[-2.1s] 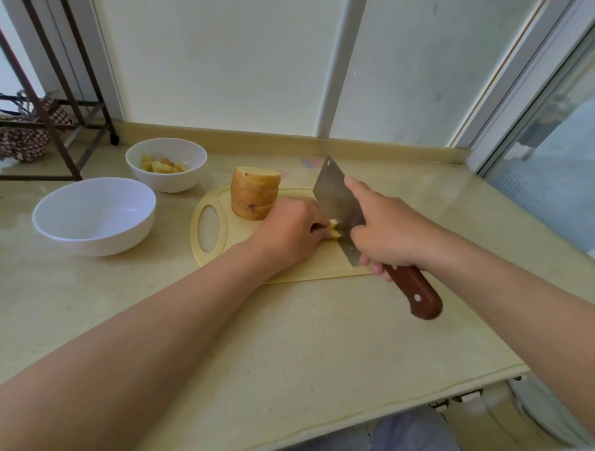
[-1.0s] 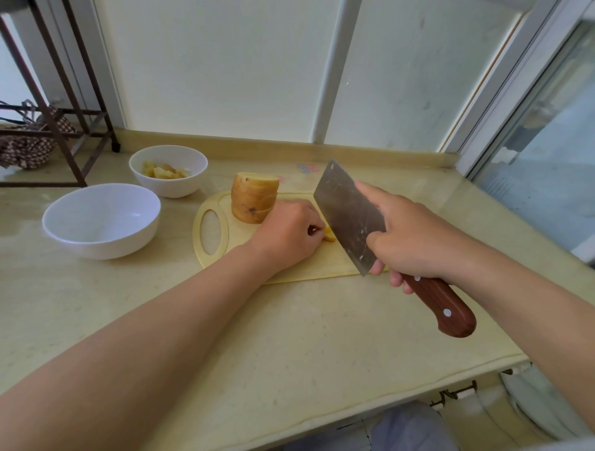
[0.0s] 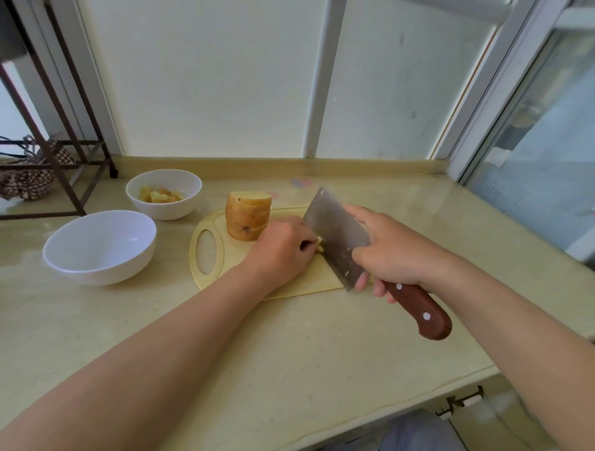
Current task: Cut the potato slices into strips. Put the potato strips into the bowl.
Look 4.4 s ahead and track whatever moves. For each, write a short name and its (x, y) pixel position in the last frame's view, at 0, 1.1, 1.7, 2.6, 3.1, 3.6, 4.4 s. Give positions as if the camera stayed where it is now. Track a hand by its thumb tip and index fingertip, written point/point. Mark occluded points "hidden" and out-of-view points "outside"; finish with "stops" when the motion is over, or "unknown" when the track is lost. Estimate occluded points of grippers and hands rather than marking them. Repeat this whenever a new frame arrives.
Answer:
cleaver with brown wooden handle: (341, 240) (346, 231) (370, 229) (351, 256) (370, 255) (357, 215) (210, 174)
bunch of cut potato pieces: (319, 245) (325, 249) (307, 232) hidden hidden hidden hidden
left hand: (312, 243)/(315, 245) (290, 194)/(317, 200) (291, 198)/(314, 207) (331, 226)/(327, 242) (352, 221)/(346, 238) (360, 170)/(349, 189) (185, 152)/(190, 167)
right hand: (362, 248)/(343, 196) (369, 248)/(345, 219) (386, 245)/(373, 214) (356, 267)/(343, 232) (369, 265)/(353, 226) (373, 213)/(362, 174) (232, 171)/(212, 155)

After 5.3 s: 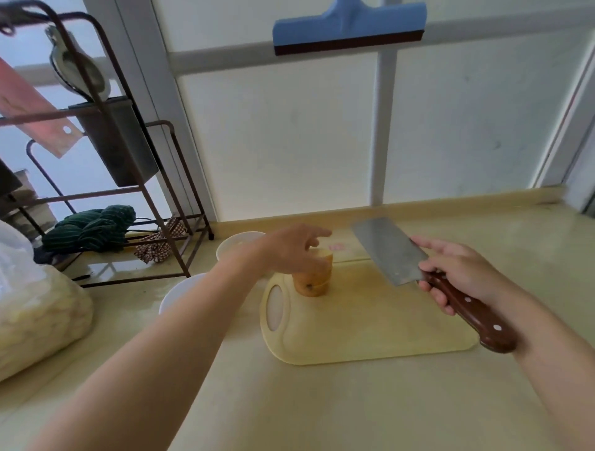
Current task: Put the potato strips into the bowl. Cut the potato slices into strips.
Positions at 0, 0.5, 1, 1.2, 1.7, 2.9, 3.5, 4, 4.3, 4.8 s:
cleaver with brown wooden handle: (396, 255) (394, 274) (396, 271) (395, 270) (437, 267) (436, 283) (425, 282) (430, 291) (441, 306) (420, 287)
potato slice, cut into pieces: (321, 256) (326, 256) (327, 257) (326, 256) (407, 305) (411, 307) (409, 307) (410, 311) (409, 314) (405, 310)
left hand: (328, 264)/(331, 231) (328, 271)/(333, 243) (330, 273)/(333, 244) (326, 272)/(331, 242) (408, 270)/(380, 289) (412, 318)/(413, 312) (410, 317)/(410, 315) (410, 317)/(413, 315) (409, 316)/(410, 315) (401, 315)/(403, 316)
right hand: (421, 266)/(406, 235) (421, 280)/(405, 251) (421, 279)/(405, 251) (423, 278)/(406, 251) (463, 277)/(444, 242) (469, 294)/(440, 270) (455, 304)/(415, 244) (464, 314)/(418, 244) (477, 323)/(420, 255) (448, 309)/(407, 242)

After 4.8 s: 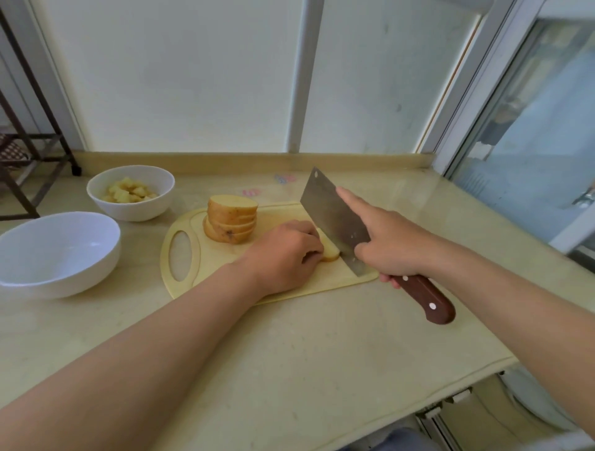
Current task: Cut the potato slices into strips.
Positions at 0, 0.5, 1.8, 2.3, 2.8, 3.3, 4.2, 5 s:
cleaver with brown wooden handle: (341, 225) (349, 235) (347, 237) (315, 215) (336, 224) (333, 238) (377, 232) (345, 216)
potato slice, cut into pieces: (327, 247) (323, 251) (319, 253) (318, 256) (316, 256) (312, 256) (313, 251) (326, 250)
left hand: (321, 254)/(321, 255) (319, 253)/(317, 257) (318, 252)/(313, 258) (314, 254)/(311, 260) (318, 252)/(312, 256) (313, 248)/(313, 253) (306, 248)/(303, 250) (297, 203)/(322, 213)
right hand: (363, 245)/(332, 181) (375, 254)/(340, 189) (374, 259)/(338, 191) (339, 232)/(305, 174) (360, 250)/(332, 179) (358, 255)/(317, 192) (392, 256)/(385, 196) (372, 238)/(341, 197)

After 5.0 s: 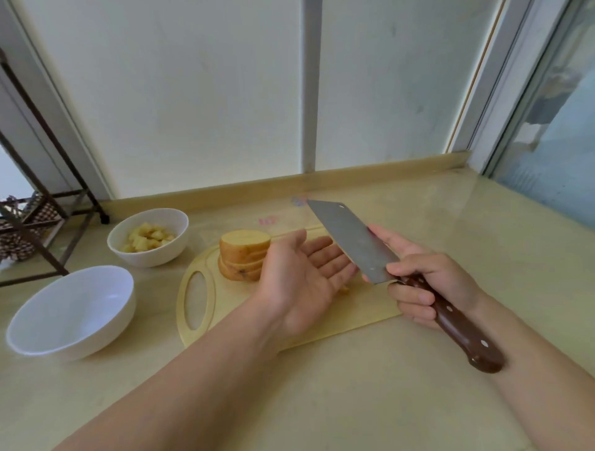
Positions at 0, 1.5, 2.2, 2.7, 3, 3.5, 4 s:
cleaver with brown wooden handle: (361, 247) (392, 228) (391, 230) (390, 232) (386, 230) (404, 240) (359, 255)
potato slice, cut into pieces: (343, 288) (333, 282) (328, 281) (333, 276) (338, 269) (335, 267) (331, 269)
left hand: (309, 234)/(339, 240) (335, 293)/(347, 251) (324, 296)/(309, 272) (330, 280)/(321, 259) (333, 273)/(327, 248) stops
right hand: (393, 274)/(357, 223) (400, 251)/(401, 216) (397, 252)/(394, 214) (396, 253)/(392, 217) (396, 253)/(385, 213) (421, 267)/(402, 199) (388, 272)/(345, 206)

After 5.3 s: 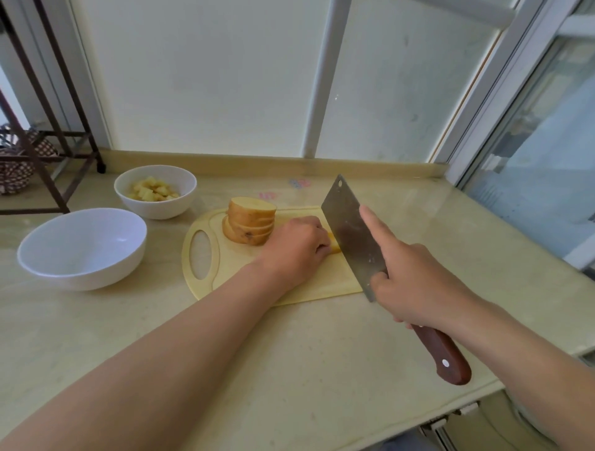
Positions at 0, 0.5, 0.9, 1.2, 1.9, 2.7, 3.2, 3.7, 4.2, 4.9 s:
cleaver with brown wooden handle: (358, 244) (346, 227) (356, 230) (352, 233) (335, 234) (335, 234) (381, 225) (381, 248) (358, 254) (352, 259)
left hand: (327, 244)/(326, 247) (328, 249)/(325, 241) (319, 245)/(321, 246) (320, 244)/(320, 244) (312, 244)/(319, 249) (315, 246)/(317, 248) (304, 245)/(315, 236) (330, 248)/(322, 214) (325, 245)/(337, 224) (326, 240)/(345, 229)
right hand: (380, 275)/(355, 201) (367, 250)/(348, 184) (372, 263)/(361, 187) (372, 264)/(354, 189) (359, 248)/(326, 189) (362, 255)/(335, 190) (394, 244)/(384, 209) (393, 265)/(387, 216) (364, 268)/(358, 221) (361, 269)/(357, 228)

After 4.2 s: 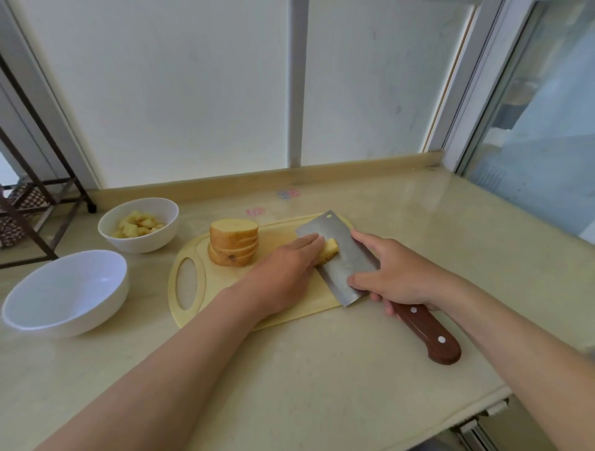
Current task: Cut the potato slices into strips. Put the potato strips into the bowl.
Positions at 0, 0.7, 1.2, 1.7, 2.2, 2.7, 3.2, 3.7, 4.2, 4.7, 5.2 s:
cleaver with brown wooden handle: (346, 262) (342, 268) (338, 261) (326, 243) (167, 221) (170, 226) (188, 219) (197, 222) (207, 222) (310, 211) (305, 226)
potato slice, cut into pieces: (326, 250) (330, 250) (325, 244) (312, 223) (149, 206) (150, 213) (151, 218) hidden hidden hidden hidden
left hand: (312, 257)/(323, 234) (312, 252)/(331, 238) (266, 242)/(288, 227) (248, 189)/(264, 175) (154, 176)/(158, 163) (182, 198)/(186, 191) (162, 197)/(154, 206) (176, 183)/(171, 181) (144, 191)/(146, 187) (247, 237)/(247, 200) (249, 243)/(252, 214)
right hand: (353, 277)/(342, 228) (350, 278)/(344, 234) (355, 267)/(347, 230) (351, 250)/(339, 207) (194, 219)/(176, 202) (191, 218)/(171, 203) (215, 214)/(205, 205) (226, 214)/(198, 199) (238, 215)/(209, 195) (336, 220)/(321, 193) (330, 231)/(314, 204)

